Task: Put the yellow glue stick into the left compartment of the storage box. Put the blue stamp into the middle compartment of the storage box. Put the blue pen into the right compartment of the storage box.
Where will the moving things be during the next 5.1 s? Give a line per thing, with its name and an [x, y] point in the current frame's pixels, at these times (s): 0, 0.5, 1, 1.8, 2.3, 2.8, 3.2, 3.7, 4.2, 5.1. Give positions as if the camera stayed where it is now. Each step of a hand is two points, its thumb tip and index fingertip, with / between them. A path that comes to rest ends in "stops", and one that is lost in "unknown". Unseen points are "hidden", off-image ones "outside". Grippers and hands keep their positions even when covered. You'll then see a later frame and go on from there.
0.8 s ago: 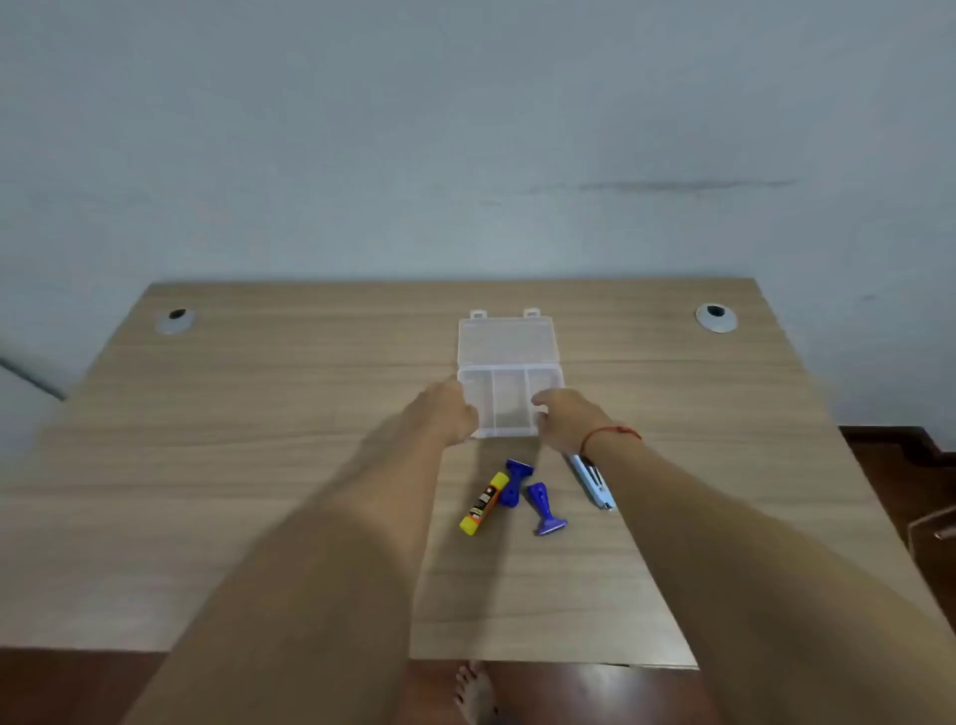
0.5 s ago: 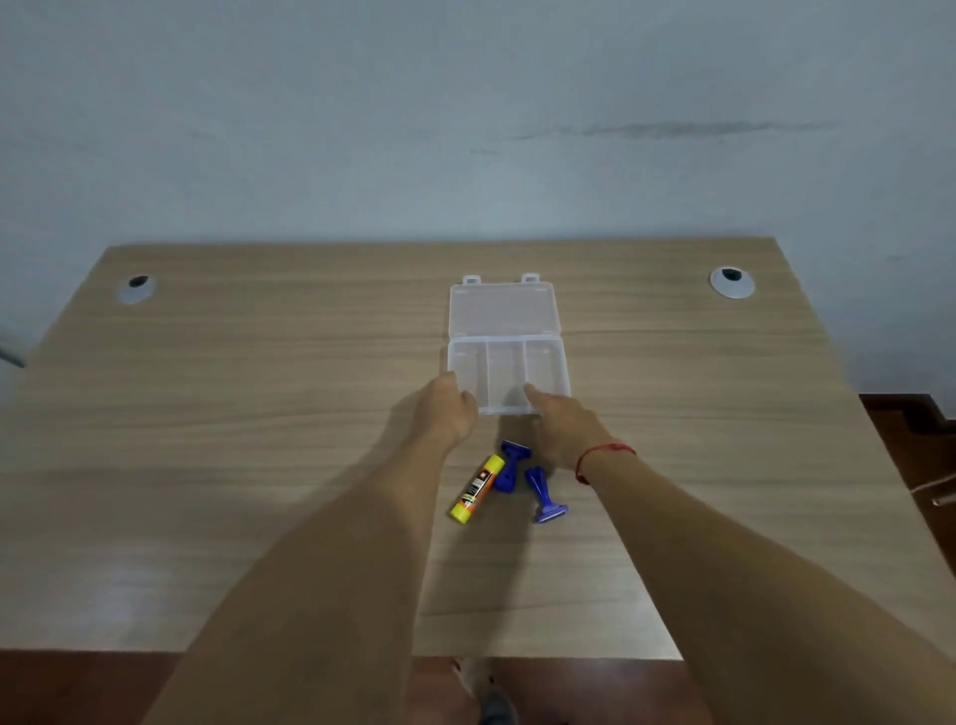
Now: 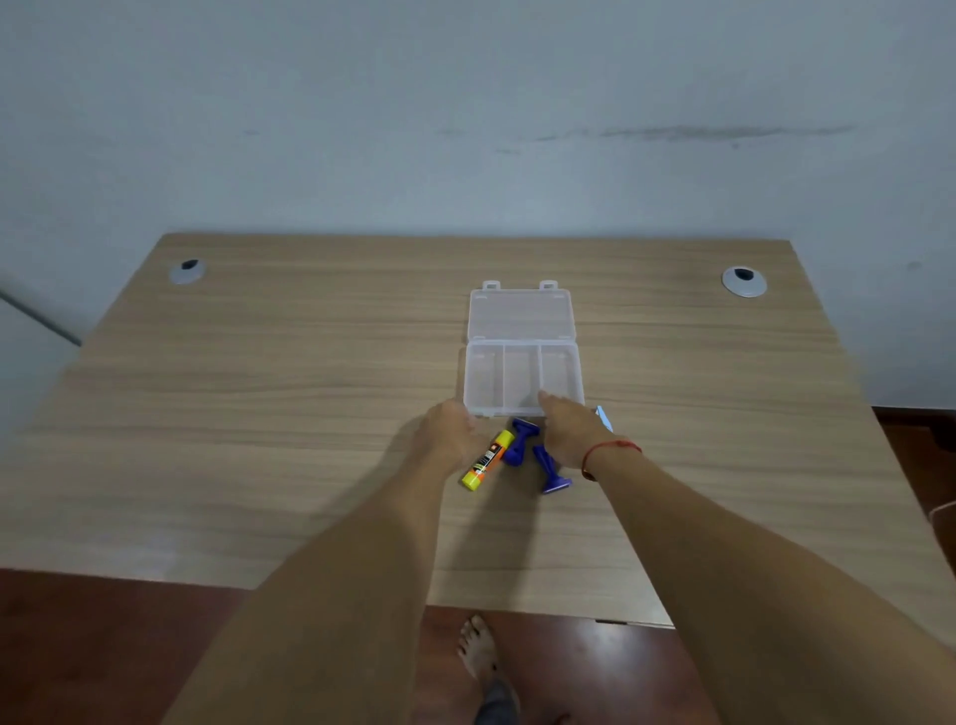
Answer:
yellow glue stick: [487, 459] [478, 422] [485, 374] [494, 367] stops
blue stamp: [518, 441] [518, 441] [518, 441] [519, 443] [511, 404] [516, 351] [520, 364] stops
blue stamp: [550, 469] [550, 469] [550, 469] [547, 472] [552, 422] [536, 374] stops
light blue stapler-like pen: [603, 420] [603, 420] [603, 420] [603, 420] hidden hidden hidden [609, 435] [621, 407] [556, 354]
left hand: [478, 437]/[471, 436] [481, 444]/[467, 446] [492, 381]/[473, 380] [506, 431]/[503, 444] [515, 422]/[505, 427] [523, 364]/[506, 369] [511, 365]/[511, 368] [519, 387]/[474, 359] [514, 389]/[477, 373] [486, 316]/[482, 329]
right hand: [553, 433]/[543, 403] [554, 437]/[542, 407] [554, 431]/[540, 412] [559, 444]/[557, 449] [555, 430]/[570, 426] [530, 388]/[548, 388] [526, 379]/[545, 384] [574, 429]/[601, 419] [604, 417]/[617, 422] [546, 330]/[560, 331]

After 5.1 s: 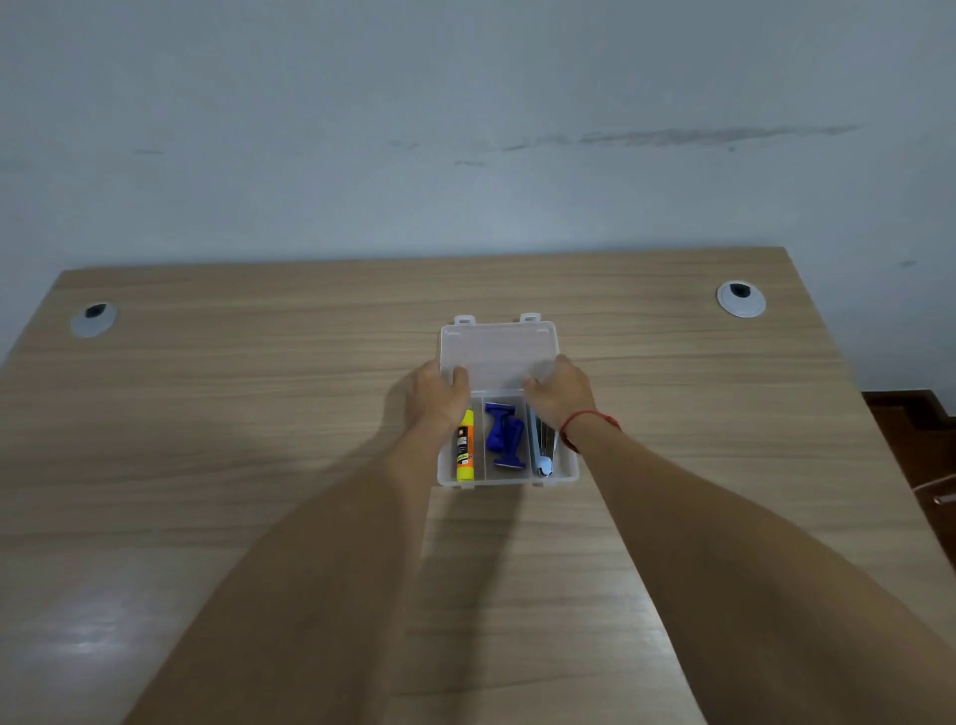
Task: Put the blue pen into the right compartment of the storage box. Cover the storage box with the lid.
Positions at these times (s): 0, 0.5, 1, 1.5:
clear plastic storage box with hinged lid: [503, 410] [507, 413] [508, 434] [503, 405]
left hand: [458, 364]/[455, 376] [431, 330]/[457, 383] [480, 443]/[450, 428] [475, 418]/[448, 412]
right hand: [530, 378]/[544, 374] [579, 303]/[552, 358] [539, 456]/[558, 434] [540, 419]/[554, 397]

